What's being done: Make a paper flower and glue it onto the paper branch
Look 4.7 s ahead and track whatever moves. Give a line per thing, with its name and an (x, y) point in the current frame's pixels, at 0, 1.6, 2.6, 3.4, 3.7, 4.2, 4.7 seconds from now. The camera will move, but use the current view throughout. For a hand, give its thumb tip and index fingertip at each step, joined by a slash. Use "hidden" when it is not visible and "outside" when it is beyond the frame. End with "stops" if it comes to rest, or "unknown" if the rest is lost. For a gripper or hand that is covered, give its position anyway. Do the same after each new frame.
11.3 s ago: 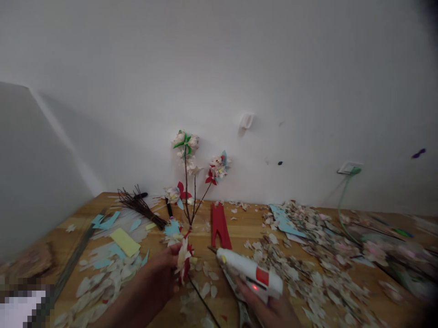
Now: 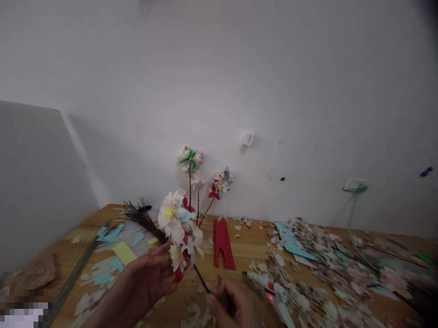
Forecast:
white hot glue gun: (271, 290) (271, 290) hidden (221, 267) stops
brown stem with white paper flowers and red and blue leaves: (183, 241) (179, 241) (176, 248) (176, 258) stops
left hand: (169, 260)/(172, 245) (181, 260)/(177, 261) (183, 267)/(180, 265) (189, 276)/(184, 276) (190, 278)/(183, 280) (190, 280)/(185, 280) (191, 282)/(186, 283)

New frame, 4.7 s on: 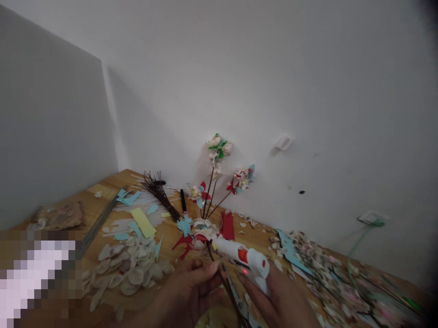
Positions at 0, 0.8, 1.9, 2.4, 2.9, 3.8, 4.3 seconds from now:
right hand: (243, 273)/(240, 260) (248, 274)/(244, 260) (247, 272)/(244, 262) (250, 275)/(246, 263) (251, 275)/(246, 261) (252, 278)/(247, 265) (255, 280)/(247, 259)

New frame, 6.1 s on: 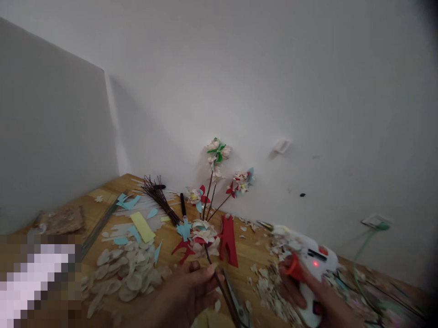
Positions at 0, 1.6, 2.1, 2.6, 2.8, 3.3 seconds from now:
white hot glue gun: (309, 255) (272, 295) stops
brown stem with white paper flowers and red and blue leaves: (205, 243) (221, 228) (218, 225) (215, 223) (213, 223) (210, 222)
left hand: (217, 265)/(203, 267) (229, 285)/(209, 258) (203, 252)/(197, 235) (207, 266)/(197, 226) (208, 269)/(197, 224) (210, 272)/(196, 224)

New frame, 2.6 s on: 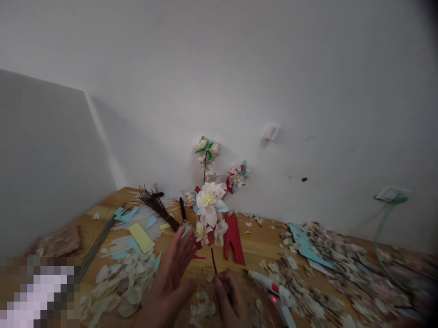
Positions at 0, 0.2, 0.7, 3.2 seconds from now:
brown stem with white paper flowers and red and blue leaves: (210, 223) (208, 224) (204, 224) (218, 215)
right hand: (216, 279)/(213, 288) (215, 280)/(212, 289) (215, 280)/(214, 294) (216, 269)/(213, 282)

